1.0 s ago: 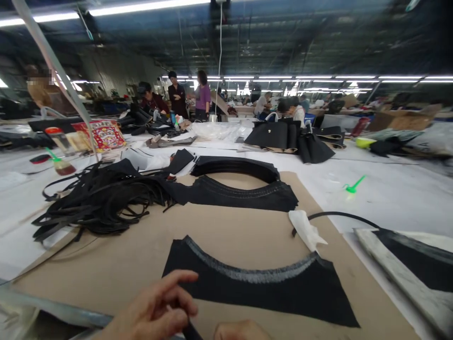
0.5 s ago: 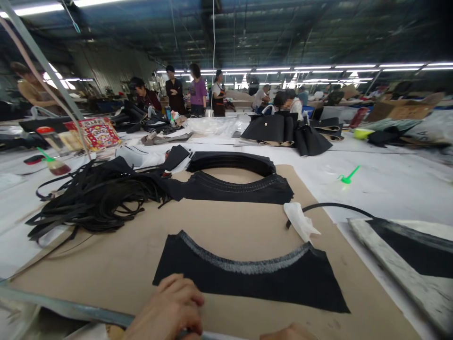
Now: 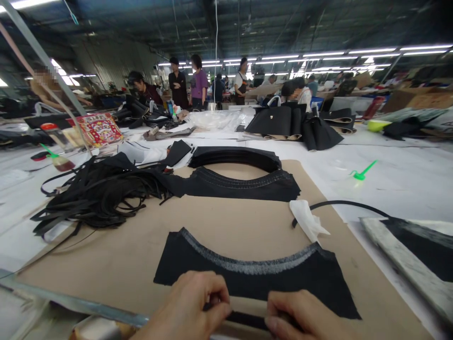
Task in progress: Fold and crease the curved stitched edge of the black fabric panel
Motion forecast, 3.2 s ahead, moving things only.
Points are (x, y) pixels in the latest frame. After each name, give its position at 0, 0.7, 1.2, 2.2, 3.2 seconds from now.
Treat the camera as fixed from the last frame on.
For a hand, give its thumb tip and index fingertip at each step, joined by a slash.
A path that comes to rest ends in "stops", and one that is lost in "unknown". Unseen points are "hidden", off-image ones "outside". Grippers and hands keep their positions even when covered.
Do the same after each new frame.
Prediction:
thin black strip: (248, 320) (250, 269) (253, 268) (252, 268) (265, 269)
left hand: (222, 307)/(229, 317) (230, 263)/(235, 266) (236, 264)/(239, 267) (236, 264)/(238, 268) (246, 270)/(262, 271)

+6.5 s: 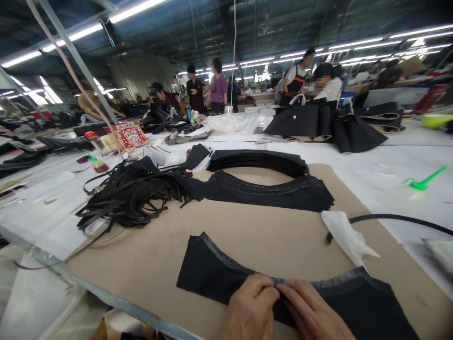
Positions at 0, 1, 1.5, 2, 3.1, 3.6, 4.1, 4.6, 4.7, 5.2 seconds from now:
black fabric panel with curved stitched edge: (283, 307) (283, 307) (283, 307) (283, 307) (283, 307) (283, 307) (283, 307) (238, 288) stops
thin black strip: (285, 288) (264, 282) (263, 280) (245, 271) (220, 257) (219, 255) (216, 255) (216, 254) (215, 252) (214, 248)
left hand: (272, 298)/(285, 298) (221, 260)/(225, 259) (219, 258)/(224, 259) (220, 258)/(223, 255) (207, 247)/(207, 238) (203, 241)/(206, 235) (199, 242)/(209, 242) (199, 239)/(212, 227) (201, 243)/(213, 233) (204, 240)/(208, 240)

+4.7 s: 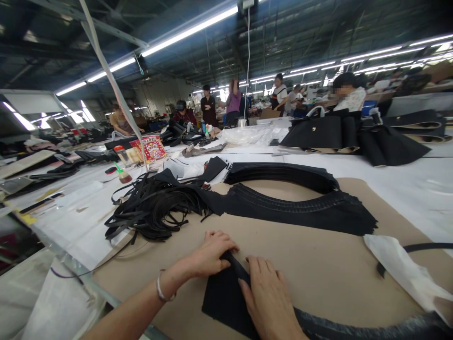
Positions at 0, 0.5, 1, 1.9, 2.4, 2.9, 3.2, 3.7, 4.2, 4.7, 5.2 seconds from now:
black fabric panel with curved stitched edge: (273, 325) (270, 322) (270, 320) (268, 318) (266, 316) (265, 315) (267, 317) (275, 328) (292, 338) outside outside
left hand: (228, 265)/(240, 254) (231, 261)/(236, 262) (228, 258)/(237, 266) (211, 245)/(226, 252) (207, 264)/(227, 266) (205, 266)/(228, 265) (202, 268)/(227, 266) (210, 258)/(225, 262) (234, 272)/(245, 273) (240, 277)/(257, 288) (238, 281)/(257, 289)
right hand: (250, 277)/(246, 267) (246, 273)/(241, 273) (249, 277)/(235, 274) (251, 292)/(235, 266) (245, 285)/(230, 260) (244, 283)/(227, 258) (237, 279)/(223, 253) (248, 283)/(236, 274) (255, 291)/(255, 286) (263, 292)/(256, 289) (271, 302)/(261, 300)

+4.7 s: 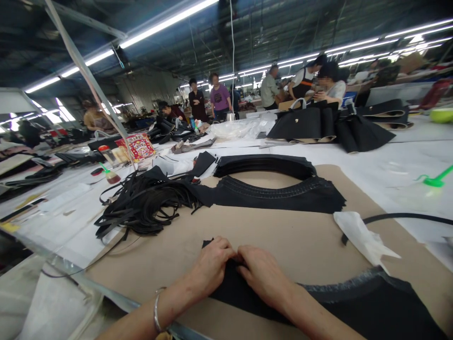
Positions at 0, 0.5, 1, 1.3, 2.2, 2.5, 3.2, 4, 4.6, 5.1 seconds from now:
black fabric panel with curved stitched edge: (275, 300) (274, 300) (277, 302) (277, 303) (279, 305) (277, 305) (285, 309) (285, 310) (273, 310) (266, 308)
left hand: (225, 257)/(240, 264) (224, 261)/(240, 265) (224, 266)/(244, 268) (223, 266)/(243, 269) (230, 271)/(251, 276) (240, 276)/(257, 275) (249, 278)/(263, 281) (255, 278)/(266, 279) (252, 310)/(263, 301) (254, 315)/(258, 311)
right hand: (245, 267)/(239, 265) (252, 273)/(243, 273) (257, 276)/(251, 279) (260, 278)/(253, 280) (261, 281)/(258, 284) (262, 280)/(258, 283) (280, 290)/(276, 286) (286, 291)/(275, 281) (278, 289)/(270, 298) (275, 296)/(266, 306)

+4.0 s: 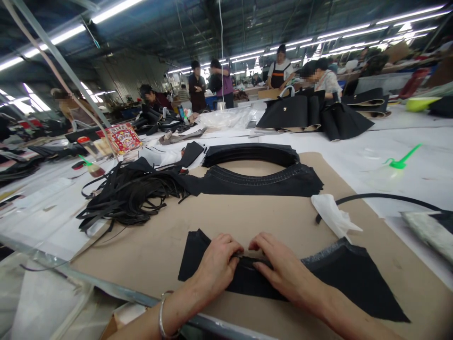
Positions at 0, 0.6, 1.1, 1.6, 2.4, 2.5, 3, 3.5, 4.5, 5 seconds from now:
black fabric panel with curved stitched edge: (259, 280) (250, 281) (243, 280) stops
left hand: (235, 257)/(245, 256) (231, 284)/(242, 275) (232, 287)/(236, 284) (231, 287)/(234, 281) (231, 286)/(233, 282) (230, 284)/(234, 277) (229, 283)/(235, 271) stops
right hand: (262, 265)/(252, 257) (256, 264)/(248, 272) (252, 270)/(243, 279) (247, 269)/(241, 280) (240, 262)/(242, 273) (240, 262)/(242, 275) (240, 263)/(242, 275) (240, 264)/(241, 275) (242, 269)/(240, 275) (243, 269)/(239, 274)

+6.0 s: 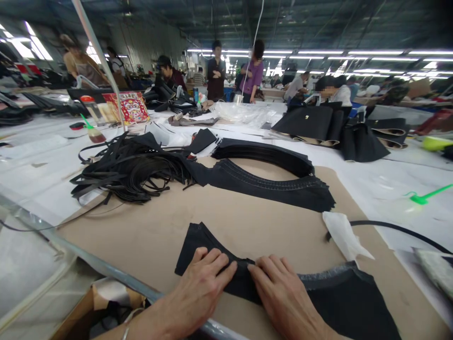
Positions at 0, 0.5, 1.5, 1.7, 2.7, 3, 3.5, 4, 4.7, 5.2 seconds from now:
black fabric panel with curved stitched edge: (252, 284) (252, 284) (258, 287) (258, 287) (266, 287) (266, 287) (269, 289) (267, 293) (270, 300) (276, 304)
left hand: (228, 279)/(240, 267) (226, 279)/(238, 265) (234, 261)/(248, 257) (237, 260)/(249, 264) (243, 269)/(261, 265) (243, 271)/(260, 266) (244, 273)/(267, 268) (234, 267)/(259, 272) (254, 278)/(270, 287) (258, 281)/(277, 294)
right hand: (258, 273)/(248, 270) (244, 254)/(242, 262) (259, 271)/(252, 264) (259, 273)/(258, 270) (269, 271)/(266, 281) (275, 275)/(271, 284) (288, 281)/(275, 285) (280, 286)/(279, 286) (279, 292)/(278, 287) (290, 295)/(289, 297)

